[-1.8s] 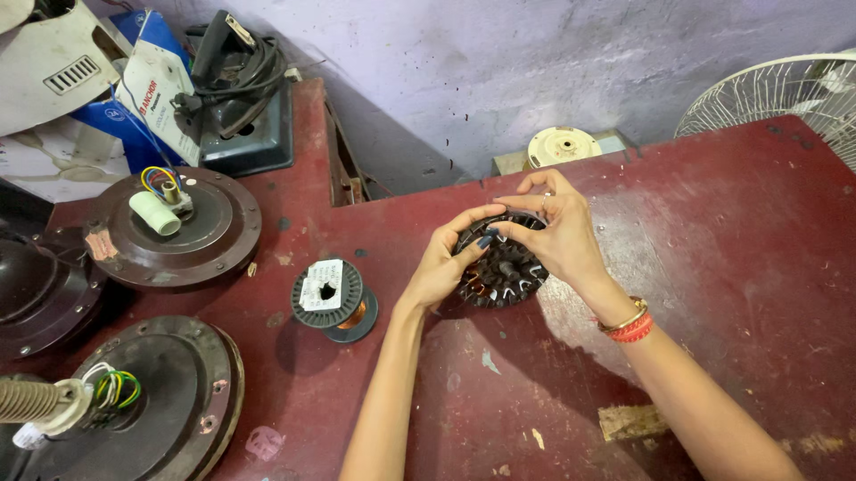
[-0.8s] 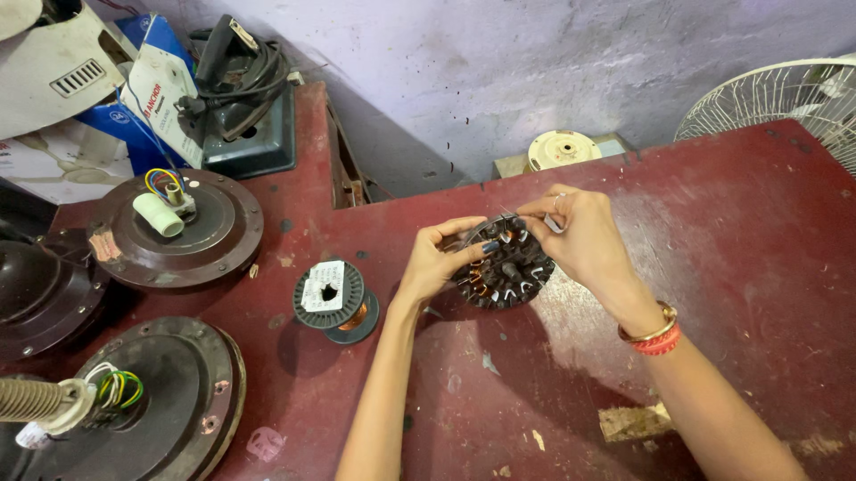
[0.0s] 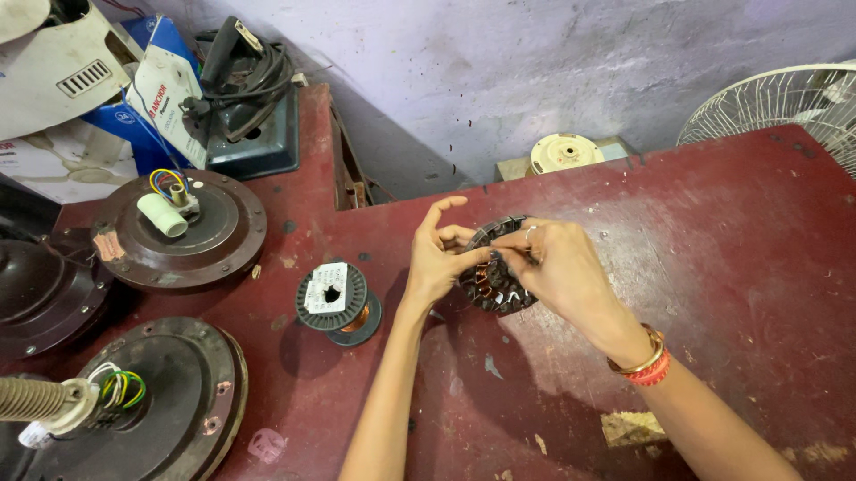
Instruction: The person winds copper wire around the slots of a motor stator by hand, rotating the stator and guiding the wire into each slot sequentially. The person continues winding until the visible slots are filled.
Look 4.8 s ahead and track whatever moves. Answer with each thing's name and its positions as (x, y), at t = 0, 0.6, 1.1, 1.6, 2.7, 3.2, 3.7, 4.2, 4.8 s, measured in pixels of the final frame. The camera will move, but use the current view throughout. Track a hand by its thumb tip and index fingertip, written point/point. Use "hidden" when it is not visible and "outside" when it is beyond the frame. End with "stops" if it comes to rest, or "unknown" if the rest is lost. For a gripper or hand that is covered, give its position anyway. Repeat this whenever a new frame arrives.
thin copper wire strand: (501, 245) (526, 272) (555, 265) (563, 232) hidden hidden hidden hidden (519, 257)
left hand: (487, 252)/(468, 205) (491, 255)/(485, 231) (485, 255)/(486, 231) (488, 254)/(492, 226) (491, 261)/(497, 214) (497, 253)/(498, 213) (490, 254)/(500, 230) (501, 251)/(502, 229) (501, 255)/(494, 230)
right hand: (503, 252)/(495, 238) (547, 281)/(534, 278) (577, 264)/(565, 263) (582, 225)/(571, 217) (528, 227)/(504, 192) (520, 240)/(495, 204) (507, 246)/(489, 216) (518, 243)/(511, 227) (535, 262)/(523, 254)

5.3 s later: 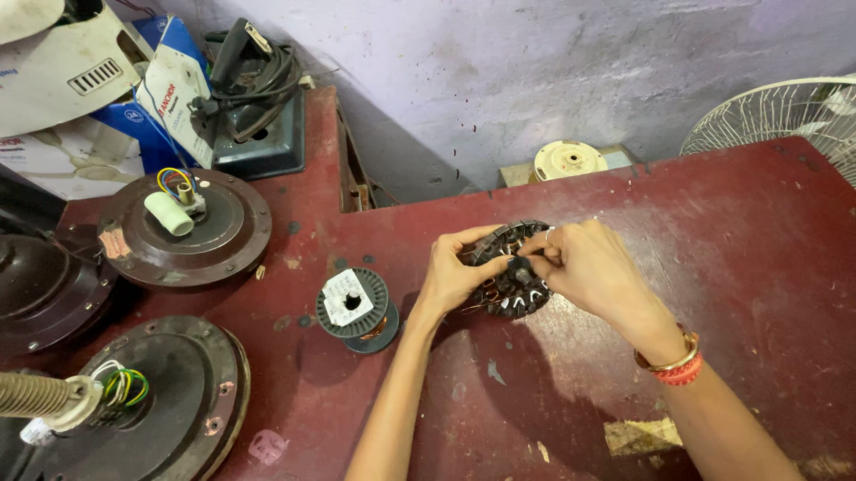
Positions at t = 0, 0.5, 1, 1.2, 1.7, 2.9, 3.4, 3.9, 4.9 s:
thin copper wire strand: (530, 271) (534, 281) (551, 246) (548, 241) (532, 243) hidden hidden hidden hidden
left hand: (509, 262)/(506, 229) (503, 265)/(501, 243) (493, 264)/(496, 241) (493, 262)/(494, 241) (494, 260)/(494, 242) (501, 257)/(502, 233) (501, 257)/(498, 238) (498, 250)/(500, 235) (504, 259)/(506, 213)
right hand: (539, 263)/(526, 250) (556, 285)/(540, 280) (566, 250)/(563, 256) (566, 229)/(553, 247) (550, 220)/(521, 204) (523, 237)/(495, 219) (516, 256)/(491, 223) (523, 258)/(497, 227) (513, 267)/(495, 231)

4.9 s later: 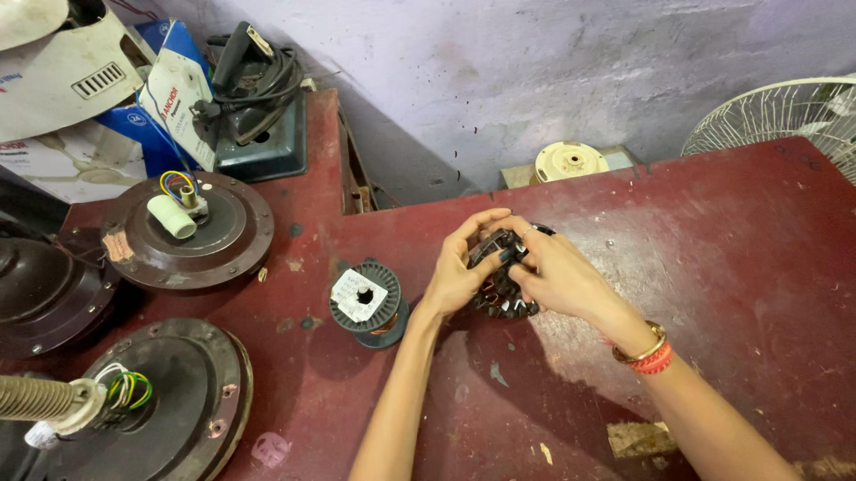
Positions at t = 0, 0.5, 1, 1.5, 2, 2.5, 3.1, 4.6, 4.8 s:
spool of copper wire: (369, 305) (369, 305) (369, 305) (374, 301) (376, 297) (381, 294) (382, 292) (389, 292) (389, 292)
thin copper wire strand: hidden hidden (491, 313) (506, 324) (510, 331) (530, 329) hidden hidden hidden
left hand: (506, 260)/(508, 214) (507, 255)/(502, 234) (496, 261)/(502, 243) (496, 258)/(502, 243) (496, 258)/(501, 242) (495, 257)/(502, 239) (494, 259)/(503, 241) (495, 256)/(502, 242) (494, 259)/(502, 253)
right hand: (514, 268)/(496, 232) (523, 263)/(504, 215) (535, 294)/(525, 290) (553, 332)/(536, 327) (564, 336)/(544, 342) (620, 404)/(588, 379) (732, 417)/(622, 385) (669, 258)/(656, 261) (665, 294)/(612, 216)

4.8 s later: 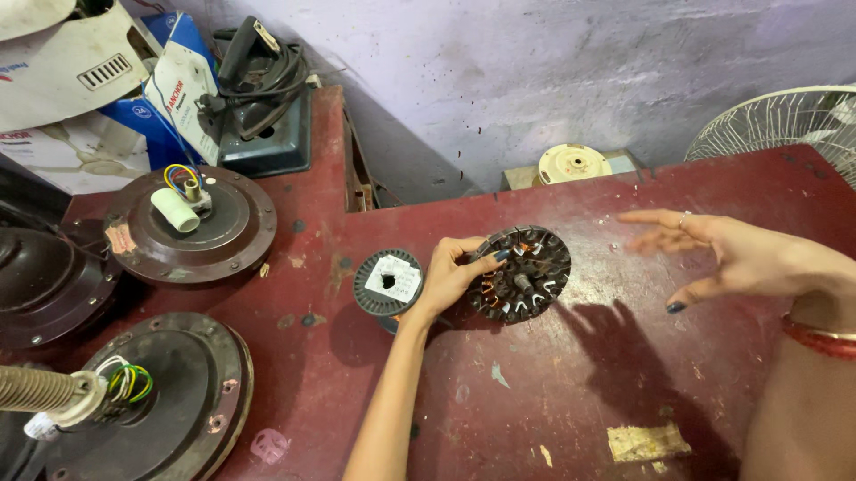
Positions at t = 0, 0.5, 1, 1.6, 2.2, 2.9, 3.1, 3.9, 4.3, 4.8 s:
thin copper wire strand: hidden hidden (536, 266) (542, 235) (540, 237) hidden hidden hidden hidden hidden
left hand: (498, 260)/(506, 254) (499, 260)/(506, 254) (500, 259)/(508, 252) (501, 260)/(504, 241) (502, 257)/(506, 240) (503, 260)/(506, 243) (506, 258)/(507, 231) (511, 259)/(504, 221) stops
right hand: (669, 299)/(617, 220) (535, 262)/(531, 228) (548, 269)/(538, 261) (550, 242)/(546, 244) (553, 238)/(524, 221) (536, 249)/(510, 226) (534, 253)/(510, 228) (525, 260)/(502, 230) (531, 250)/(514, 228) (522, 257)/(518, 243)

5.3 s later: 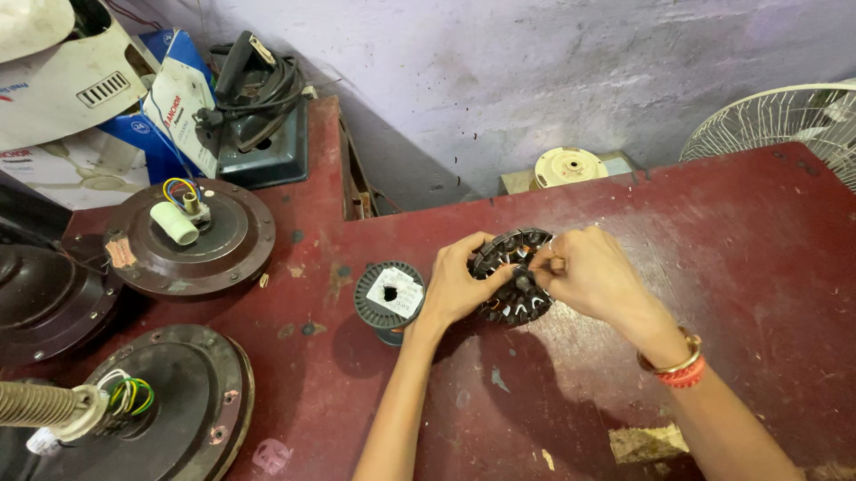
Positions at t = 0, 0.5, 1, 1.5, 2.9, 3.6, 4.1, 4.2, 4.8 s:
thin copper wire strand: (528, 269) (556, 241) (528, 229) hidden hidden hidden hidden hidden (543, 275)
right hand: (545, 271)/(531, 265) (570, 241)/(567, 231) (539, 228)/(526, 228) (540, 236)/(513, 229) (514, 259)/(506, 244) (521, 259)/(514, 249) (520, 268)/(511, 257) (523, 271)/(514, 261) (559, 277)/(548, 275)

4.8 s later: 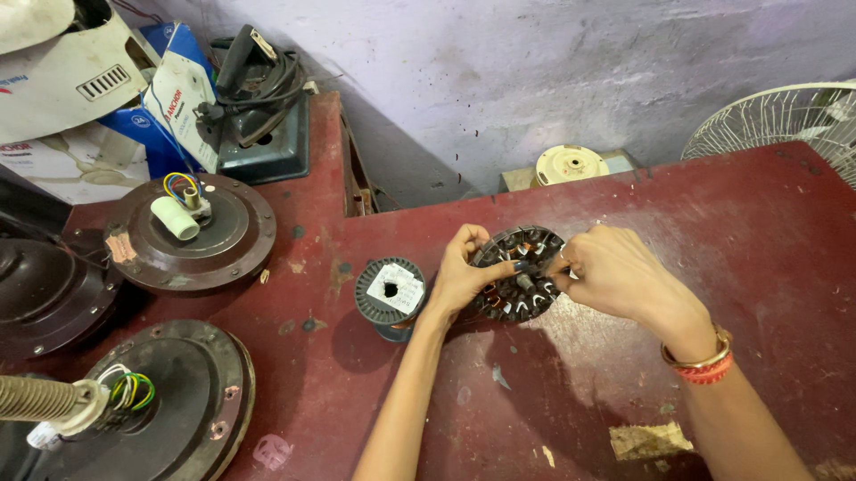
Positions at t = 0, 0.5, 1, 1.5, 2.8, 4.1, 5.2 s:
thin copper wire strand: (546, 273) (576, 270) (576, 279) (584, 242) (526, 222) hidden hidden
left hand: (515, 268)/(492, 241) (513, 268)/(511, 244) (507, 255)/(511, 241) (506, 258)/(507, 242) (509, 257)/(507, 243) (513, 258)/(516, 215) (509, 262)/(506, 242)
right hand: (562, 275)/(550, 272) (614, 262)/(593, 259) (601, 277)/(590, 278) (612, 239)/(604, 244) (538, 220)/(533, 204) (528, 222)/(529, 215) (517, 253)/(507, 238)

